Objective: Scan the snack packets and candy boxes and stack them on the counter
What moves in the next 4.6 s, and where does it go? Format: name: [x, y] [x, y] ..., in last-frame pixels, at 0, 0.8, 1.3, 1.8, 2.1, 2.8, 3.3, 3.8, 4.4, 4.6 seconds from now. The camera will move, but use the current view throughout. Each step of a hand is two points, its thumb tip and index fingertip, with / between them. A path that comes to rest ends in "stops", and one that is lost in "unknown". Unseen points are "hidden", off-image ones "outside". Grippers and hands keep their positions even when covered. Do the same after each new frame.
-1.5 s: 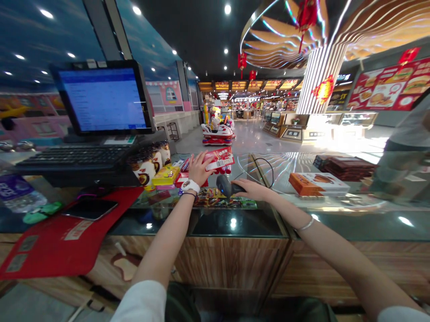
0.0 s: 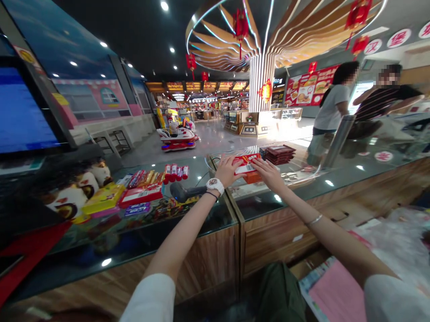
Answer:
red and white candy box: [246, 164] [258, 168] [259, 166] [258, 166] [258, 166] [262, 171] stops
red and white candy box: [141, 195] [141, 195] [141, 195] [141, 195] [141, 195] [141, 195] [141, 195] [141, 195] [148, 202] [147, 202]
left hand: [243, 174]/[242, 162] [258, 170]/[255, 165] [257, 179]/[257, 171] [254, 178]/[255, 172] [254, 178]/[255, 172] [230, 180]/[230, 168] [172, 187]/[172, 177] [144, 201]/[143, 189] [143, 207]/[144, 199] [141, 207]/[145, 202]
right hand: [258, 172]/[249, 164] [268, 171]/[261, 165] [277, 173]/[270, 164] [276, 174]/[268, 167] [276, 174]/[268, 167] [242, 179]/[237, 165] [187, 192]/[181, 177] [157, 204]/[148, 190] [160, 207]/[154, 194] [162, 204]/[156, 198]

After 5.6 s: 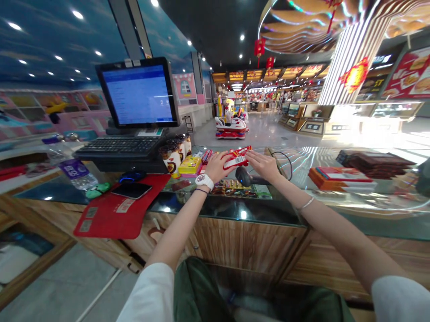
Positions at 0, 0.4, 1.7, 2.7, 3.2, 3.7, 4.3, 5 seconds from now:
red and white candy box: [236, 158] [250, 152] [251, 154] [242, 151] [244, 154] [238, 151] stops
black handheld barcode scanner: [248, 179] [248, 179] [248, 179] [251, 176] [260, 175] [271, 155] [266, 159] [262, 160]
left hand: [234, 166]/[232, 157] [248, 162]/[246, 149] [241, 163]/[247, 149] [235, 161]/[236, 150] [238, 163]/[239, 152] [233, 161]/[233, 149] stops
right hand: [250, 161]/[244, 158] [265, 158]/[258, 155] [261, 162]/[259, 153] [264, 186]/[254, 175] [271, 184]/[261, 177] [269, 163]/[268, 158] [266, 167]/[266, 164] [264, 171]/[262, 160]

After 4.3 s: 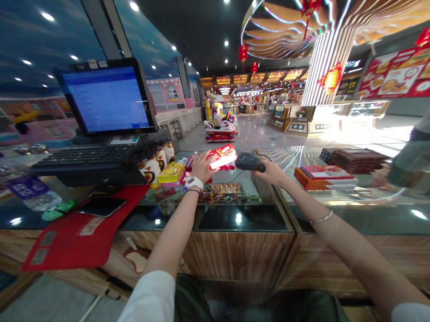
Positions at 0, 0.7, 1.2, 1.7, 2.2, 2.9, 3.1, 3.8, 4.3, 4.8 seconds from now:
red and white candy box: [221, 157] [221, 156] [225, 156] [234, 157] [258, 157] [326, 158] [327, 158] [318, 164] [322, 165] [322, 166]
black handheld barcode scanner: [251, 163] [247, 164] [237, 184] stops
left hand: [217, 167]/[216, 156] [218, 166]/[216, 155] [220, 166]/[219, 155] [229, 169]/[228, 155] [252, 171]/[253, 156] [311, 167]/[312, 158] [315, 165]/[316, 157] [311, 169]/[311, 166] [318, 176]/[319, 170] [320, 178]/[318, 168]
right hand: [252, 172]/[252, 168] [250, 175]/[248, 164] [244, 193]/[237, 182] [248, 170]/[247, 152] [270, 166]/[267, 152] [341, 166]/[337, 153] [342, 166]/[338, 155] [335, 170]/[329, 163] [337, 174]/[329, 166] [335, 176]/[330, 164]

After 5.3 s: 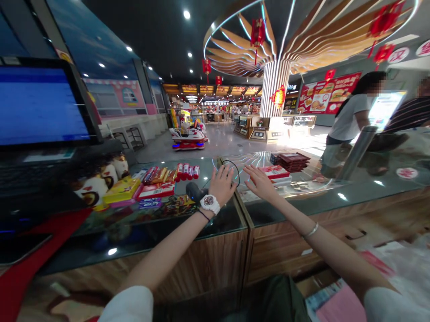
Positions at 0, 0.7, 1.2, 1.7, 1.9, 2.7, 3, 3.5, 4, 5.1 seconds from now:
red and white candy box: [157, 191] [157, 191] [157, 191] [158, 200] [158, 198] [162, 188] [180, 178] [191, 173] [193, 174] [189, 175]
left hand: [236, 182]/[233, 170] [164, 190]/[163, 179] [150, 200]/[153, 192] [159, 203]/[159, 200] [159, 203]/[159, 201] [157, 193]/[163, 188] [173, 185]/[179, 181] [184, 182]/[190, 177] [186, 184]/[188, 174] [184, 184]/[186, 175]
right hand: [245, 181]/[241, 170] [177, 201]/[167, 186] [168, 205]/[164, 189] [169, 208]/[168, 199] [171, 204]/[169, 198] [178, 187]/[174, 185] [195, 183]/[195, 167] [204, 184]/[203, 162] [205, 182]/[201, 163] [206, 183]/[200, 164]

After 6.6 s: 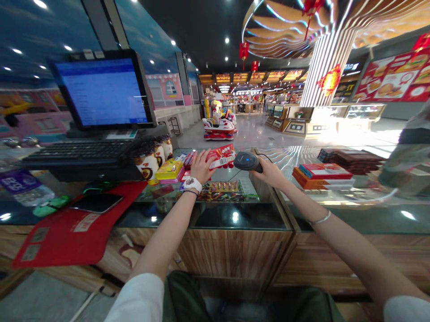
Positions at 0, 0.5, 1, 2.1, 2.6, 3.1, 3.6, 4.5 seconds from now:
red and white candy box: [220, 157] [219, 157] [219, 157] [232, 156] [271, 159] [312, 160] [330, 156] [320, 163]
black handheld barcode scanner: [249, 163] [247, 164] [242, 168] [241, 176] stops
left hand: [214, 168]/[216, 158] [213, 168]/[215, 160] [213, 167]/[215, 159] [224, 167]/[227, 158] [260, 172]/[263, 161] [302, 173]/[305, 160] [314, 166]/[314, 154] [307, 168]/[313, 164]
right hand: [250, 171]/[250, 156] [249, 173]/[247, 157] [247, 179]/[243, 157] [251, 168]/[248, 151] [284, 171]/[284, 156] [332, 170]/[328, 160] [348, 166]/[345, 159] [340, 167]/[335, 162]

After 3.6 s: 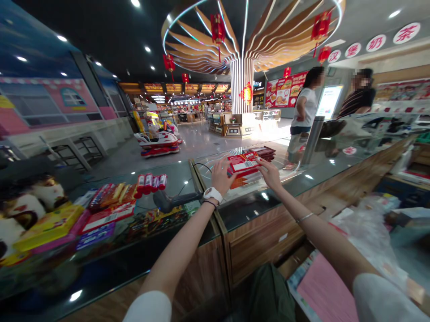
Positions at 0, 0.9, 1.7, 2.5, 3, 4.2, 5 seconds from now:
red and white candy box: [244, 162] [240, 169] [241, 168] [245, 173] stops
slim red and white candy box: [109, 216] [109, 216] [109, 216] [109, 216] [109, 216] [130, 221] [118, 210]
left hand: [235, 173]/[232, 163] [231, 176]/[235, 170] [232, 177]/[234, 174] [207, 185]/[209, 172] [142, 210]/[144, 194] [117, 233]/[115, 227] [96, 232]/[94, 223]
right hand: [257, 166]/[254, 161] [253, 168]/[251, 164] [258, 171]/[253, 166] [215, 184]/[209, 169] [159, 210]/[146, 193] [139, 229]/[142, 221] [137, 216]/[130, 213]

